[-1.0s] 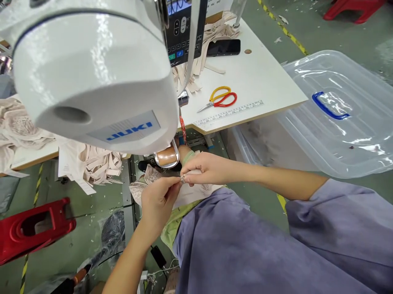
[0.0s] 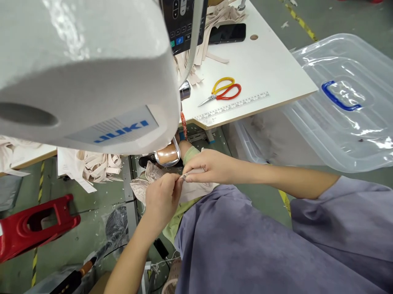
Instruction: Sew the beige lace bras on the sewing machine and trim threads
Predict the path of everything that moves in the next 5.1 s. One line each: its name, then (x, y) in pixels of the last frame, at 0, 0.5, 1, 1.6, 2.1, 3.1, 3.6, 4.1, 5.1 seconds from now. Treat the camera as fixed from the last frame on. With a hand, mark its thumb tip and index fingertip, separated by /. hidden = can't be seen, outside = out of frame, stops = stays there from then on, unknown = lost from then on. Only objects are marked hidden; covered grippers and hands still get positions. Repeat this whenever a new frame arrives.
beige lace bra: (181, 189) (181, 173) (171, 173) (176, 171) (180, 164) (183, 167) (171, 164) (164, 203) (166, 192)
left hand: (180, 178)/(179, 182) (162, 165)/(162, 159) (157, 168)/(165, 157) (160, 167)/(168, 155) (161, 162)/(166, 156) (156, 165)/(159, 153) (155, 165)/(156, 159) (154, 189)/(163, 193) (161, 178)/(165, 180)
right hand: (186, 179)/(185, 181) (173, 152)/(183, 156) (171, 154)/(169, 152) (179, 157)/(172, 143) (174, 140)/(161, 139) (173, 141)/(160, 137) (172, 144)/(163, 134) (169, 210)/(171, 205) (171, 184)/(169, 185)

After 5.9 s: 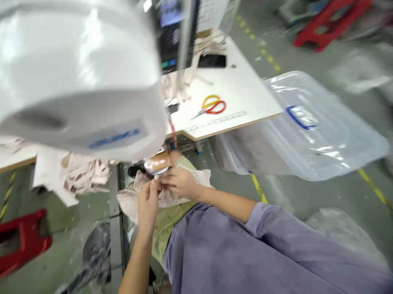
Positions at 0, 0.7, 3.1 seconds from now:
beige lace bra: (165, 193) (171, 190) (178, 184)
red and yellow scissors: (209, 107) (216, 125) (220, 89)
right hand: (163, 186)/(159, 186) (218, 133)/(213, 125) (180, 193)/(175, 184)

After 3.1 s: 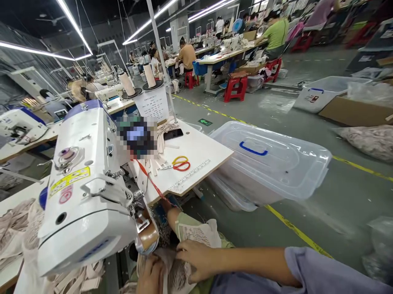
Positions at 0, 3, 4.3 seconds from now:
beige lace bra: (179, 263) (187, 277) (155, 249)
left hand: (158, 267)/(163, 268) (157, 256)/(169, 262) (144, 252)/(148, 247)
right hand: (185, 276)/(177, 262) (160, 245)/(163, 240) (140, 219)/(145, 218)

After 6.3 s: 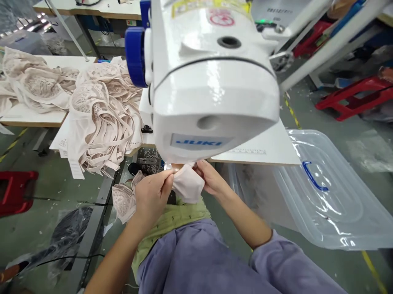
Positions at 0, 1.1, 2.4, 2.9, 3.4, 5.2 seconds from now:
beige lace bra: (179, 186) (179, 211) (172, 214) (173, 204) (169, 202) (179, 194)
beige bra strap: hidden hidden (222, 160) (193, 190) (191, 188) hidden
left hand: (169, 176)/(172, 174) (180, 213)/(178, 220) (186, 198)/(179, 206) (191, 202)/(185, 207) (187, 197)/(179, 194) (183, 174)/(188, 170)
right hand: (194, 160)/(187, 163) (204, 181)/(203, 175) (216, 142)/(212, 148) (193, 202)/(187, 204) (190, 198)/(184, 198) (188, 148)/(189, 148)

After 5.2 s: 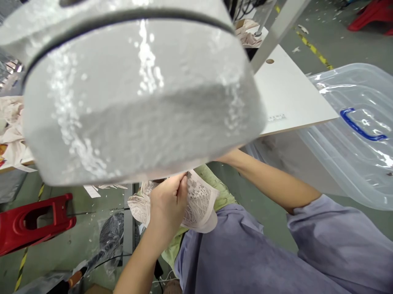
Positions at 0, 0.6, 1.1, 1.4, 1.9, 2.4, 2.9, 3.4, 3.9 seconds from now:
beige lace bra: (184, 203) (188, 201) (189, 202) (191, 194) (190, 184) (188, 184) (178, 190) (180, 189) (187, 185)
left hand: (183, 179)/(189, 172) (185, 175)/(191, 169) (185, 177)/(191, 170) (179, 182)/(183, 174) (177, 186)/(182, 177) (177, 185)/(170, 172) (202, 184)/(190, 166) (198, 181)/(190, 164) (194, 181)/(187, 164)

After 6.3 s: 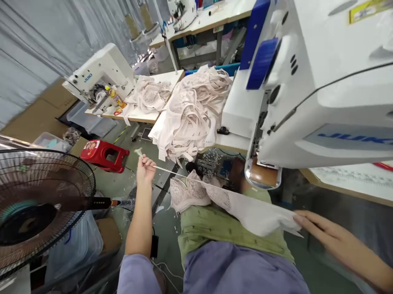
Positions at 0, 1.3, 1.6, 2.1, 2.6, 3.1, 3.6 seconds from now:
beige lace bra: (218, 200) (233, 191) (230, 189) (238, 189) (241, 183) (242, 185) (247, 187)
beige bra strap: (161, 167) hidden (267, 192) (289, 206) (278, 190) (282, 194) (294, 203)
left hand: (142, 153)/(146, 157) (284, 216)/(290, 224) (270, 191)/(265, 188) (280, 203)/(276, 210) (278, 190)/(277, 194) (276, 194)/(279, 193) (279, 202)/(281, 198)
right hand: (297, 217)/(304, 222) (291, 186)/(286, 189) (274, 195)/(271, 195) (280, 207)/(277, 203) (285, 199)/(273, 197) (285, 196)/(280, 197) (284, 205)/(282, 206)

